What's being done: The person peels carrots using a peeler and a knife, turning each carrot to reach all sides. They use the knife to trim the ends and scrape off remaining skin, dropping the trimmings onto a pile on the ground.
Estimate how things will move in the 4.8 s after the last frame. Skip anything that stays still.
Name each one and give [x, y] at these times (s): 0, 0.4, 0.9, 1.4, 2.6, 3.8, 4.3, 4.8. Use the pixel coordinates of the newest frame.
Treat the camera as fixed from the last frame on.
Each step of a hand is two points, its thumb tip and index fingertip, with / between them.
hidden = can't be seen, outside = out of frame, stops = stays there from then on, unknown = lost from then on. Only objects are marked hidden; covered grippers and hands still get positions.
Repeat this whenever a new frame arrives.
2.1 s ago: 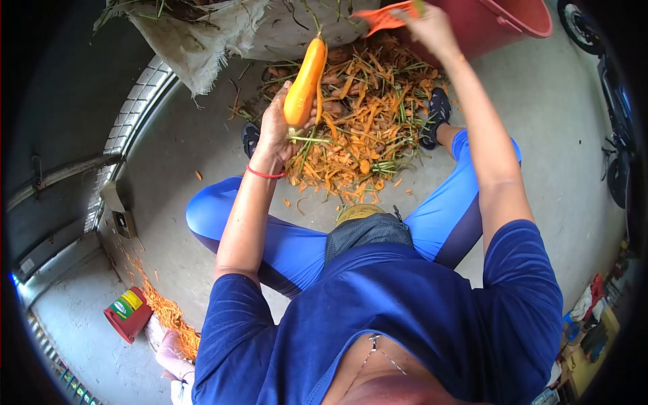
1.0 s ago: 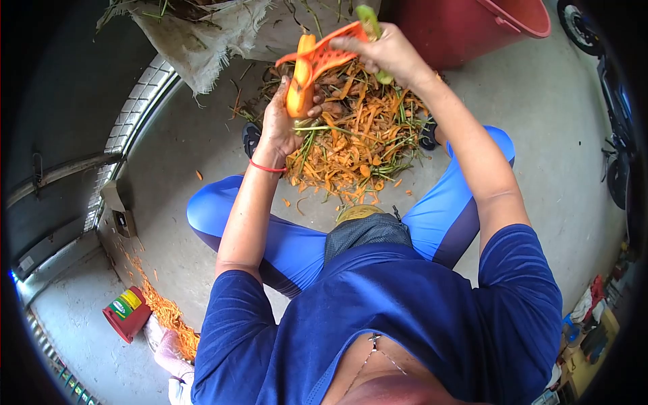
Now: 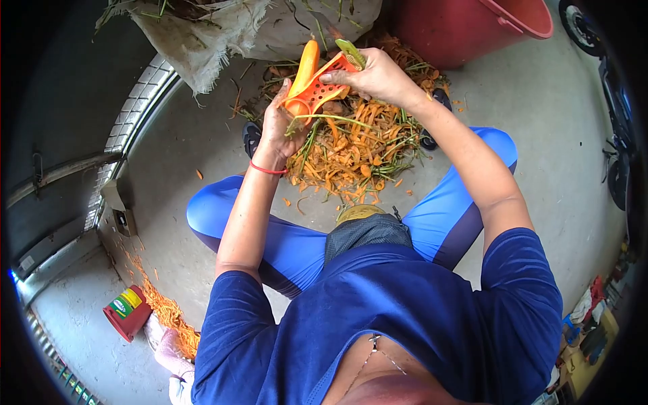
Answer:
smooth peeled carrot: [304, 77] [308, 93] [299, 93] [323, 83] [318, 78] [322, 92] [308, 90] [305, 79]
orange plastic peeler: [322, 87] [390, 36] [370, 118] stops
green-handled knife: [350, 53] [421, 26] [366, 64] [358, 70] [372, 51] [349, 84] [350, 67] [325, 72]
left hand: [285, 78]/[309, 81] [291, 88]/[317, 93] [299, 100]/[299, 92] [319, 92]/[321, 82] [293, 88]/[278, 46] [329, 106]/[319, 85] [322, 89]/[318, 80] [326, 90]/[319, 79]
right hand: [324, 79]/[335, 81] [393, 29]/[411, 41] [354, 70]/[363, 70] [352, 79]/[358, 77] [352, 71]/[349, 74] [344, 90]/[356, 86] [349, 70]/[357, 68] [342, 85]/[334, 73]

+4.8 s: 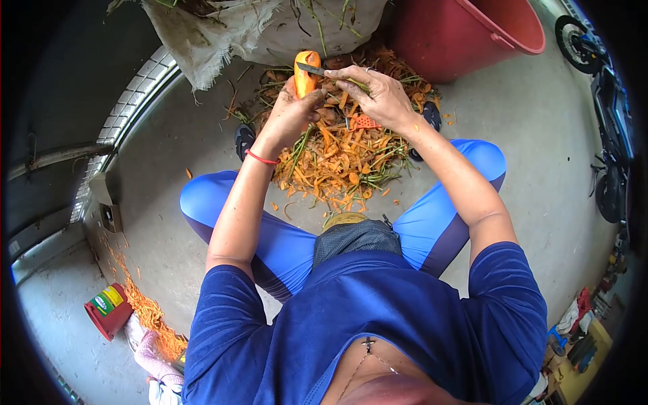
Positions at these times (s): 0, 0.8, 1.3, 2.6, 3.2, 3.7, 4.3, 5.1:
smooth peeled carrot: [307, 79] [308, 79] [294, 83] [301, 79] [302, 80] [304, 78] [309, 79] [440, 25]
green-handled knife: [326, 73] [338, 71] [332, 68] [346, 74] [345, 62] [339, 67] [336, 75] [419, 57]
left hand: [326, 91]/[319, 81] [316, 94]/[308, 75] [280, 69]/[305, 70] [290, 75]/[300, 83] [288, 72]/[307, 80] [290, 71]/[309, 77] [294, 72]/[311, 80] [446, 26]/[442, 36]
right hand: [341, 86]/[335, 75] [340, 80]/[334, 70] [338, 76]/[329, 68] [357, 76]/[351, 72] [356, 61]/[355, 68] [350, 64]/[350, 72] [342, 75]/[352, 97] [427, 59]/[426, 68]

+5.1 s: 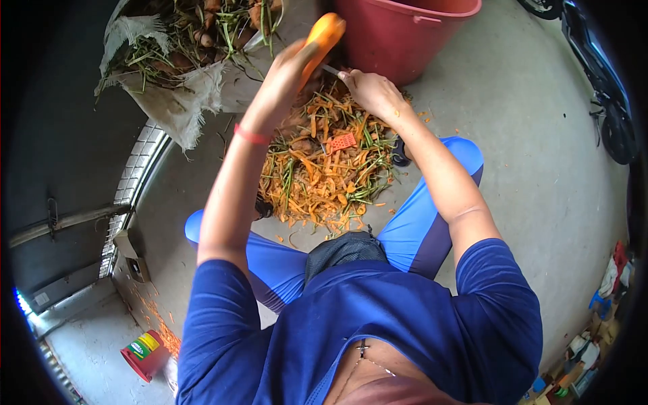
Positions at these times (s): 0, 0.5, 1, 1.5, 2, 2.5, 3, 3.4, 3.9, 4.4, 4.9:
thick knobbly carrot: hidden hidden [299, 146] [299, 155] [307, 164] [303, 148] [261, 111] [229, 98] [243, 107] [252, 111] [243, 125]
orange plastic peeler: [340, 143] [340, 143] [340, 142] [335, 143] [332, 146] [342, 127] [331, 71] [276, 58] [251, 99] [257, 116] [318, 39]
green-handled knife: [338, 74] [349, 112] [357, 135] [356, 132] [352, 133] [361, 126] [356, 63] [310, 40] [278, 66] [273, 79] [353, 23]
left hand: [318, 45]/[329, 52] [331, 46]/[342, 47] [287, 154]/[286, 145] [297, 163]/[285, 150] [309, 170]/[297, 162] [299, 155]/[290, 157] [267, 134]/[257, 119] [236, 125]/[236, 112] [223, 120]/[243, 112] [228, 122]/[247, 117] [218, 130]/[241, 125]
right hand: [342, 73]/[352, 81] [352, 126]/[365, 121] [348, 145]/[361, 141] [343, 141]/[355, 137] [340, 143]/[347, 139] [352, 130]/[353, 124] [340, 75]/[349, 71] [284, 55]/[289, 47] [252, 94]/[260, 89] [255, 108]/[262, 102] [327, 37]/[335, 38]

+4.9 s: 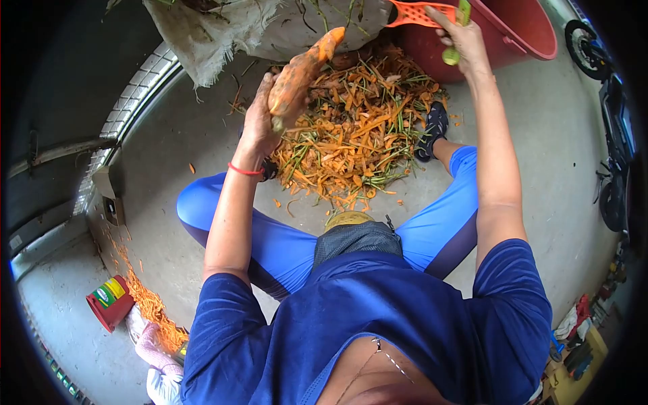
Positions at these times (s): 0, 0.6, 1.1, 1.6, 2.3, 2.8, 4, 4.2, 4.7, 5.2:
thick knobbly carrot: [302, 74] [288, 51] [299, 62] [295, 60] [310, 75] [301, 63] [321, 81] [321, 77] [301, 62] [304, 59]
orange plastic peeler: [417, 13] [361, 19] [372, 23] [316, 72] [417, 15] [318, 76] [365, 44] [392, 25] [330, 68] [321, 79]
green-handled knife: [462, 17] [416, 15] [420, 14] [360, 41] [455, 15] [359, 43] [412, 26] [432, 19] [374, 39] [364, 48]
left hand: [267, 71]/[296, 73] [309, 83]/[287, 62] [269, 65]/[297, 70] [267, 64]/[294, 60] [276, 70]/[306, 73] [273, 66]/[300, 69] [295, 78]/[320, 84] [297, 76]/[319, 81] [277, 70]/[298, 74] [278, 65]/[302, 62]
right hand: [429, 16]/[434, 20] [377, 16]/[377, 15] [385, 19]/[396, 21] [323, 63]/[330, 64] [422, 8]/[430, 15] [323, 68]/[331, 65] [372, 40]/[381, 44] [405, 19]/[410, 21] [346, 49]/[352, 49] [329, 68]/[336, 66]

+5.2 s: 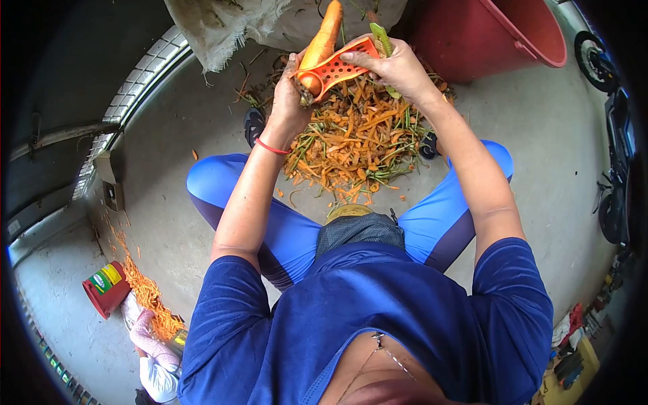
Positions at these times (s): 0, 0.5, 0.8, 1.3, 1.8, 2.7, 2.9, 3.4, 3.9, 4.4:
thick knobbly carrot: [320, 48] [324, 61] [331, 55] [327, 57] [321, 52] [336, 69] [328, 64] [322, 56] [387, 72] [398, 65]
orange plastic peeler: [337, 68] [426, 10] [344, 70] [439, 12] [341, 69] [399, 23] [432, 7] [344, 71] [371, 43] [455, 36]
green-handled knife: [382, 40] [469, 17] [383, 39] [479, 22] [379, 39] [443, 21] [471, 23] [381, 41] [414, 33] [503, 43]
left hand: [294, 52]/[318, 51] [300, 61]/[323, 59] [298, 57]/[320, 57] [298, 55]/[326, 60] [296, 60]/[322, 63] [314, 68]/[333, 74] [308, 62]/[335, 70] [301, 60]/[324, 60] [318, 80]/[326, 71] [407, 81]/[400, 67]
right hand: [346, 58]/[352, 57] [431, 5]/[437, 12] [350, 59]/[354, 55] [446, 5]/[449, 11] [346, 59]/[351, 56] [417, 17]/[423, 20] [439, 0]/[444, 12] [350, 61]/[356, 59] [387, 38]/[396, 42] [471, 37]/[471, 40]

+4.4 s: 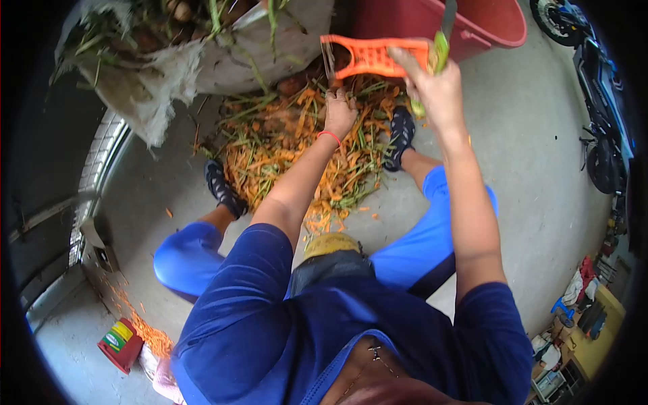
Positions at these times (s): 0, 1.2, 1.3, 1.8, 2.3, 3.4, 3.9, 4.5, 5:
thick knobbly carrot: [337, 88] [205, 126] [200, 137] [219, 127] [218, 136] [219, 138] [207, 151] [213, 145] [221, 143]
orange plastic peeler: [375, 58] [278, 126] [254, 147] [244, 142] [235, 159] [236, 142] [248, 94] [241, 129] [238, 148]
green-handled knife: [440, 49] [360, 83] [313, 104] [274, 87] [261, 108] [262, 88] [297, 60] [273, 83] [263, 95]
left hand: [350, 102]/[340, 89] [189, 146]/[218, 132] [189, 151]/[211, 136] [200, 148]/[221, 133] [192, 155]/[221, 139] [199, 158]/[221, 145] [188, 160]/[214, 145] [196, 160]/[220, 144] [204, 158]/[229, 148]
right hand: [395, 54]/[398, 55] [302, 113]/[311, 109] [266, 137]/[281, 132] [245, 123]/[259, 113] [236, 146]/[249, 135] [234, 133]/[248, 122] [255, 81]/[274, 79] [244, 111]/[260, 102] [237, 136]/[249, 125]

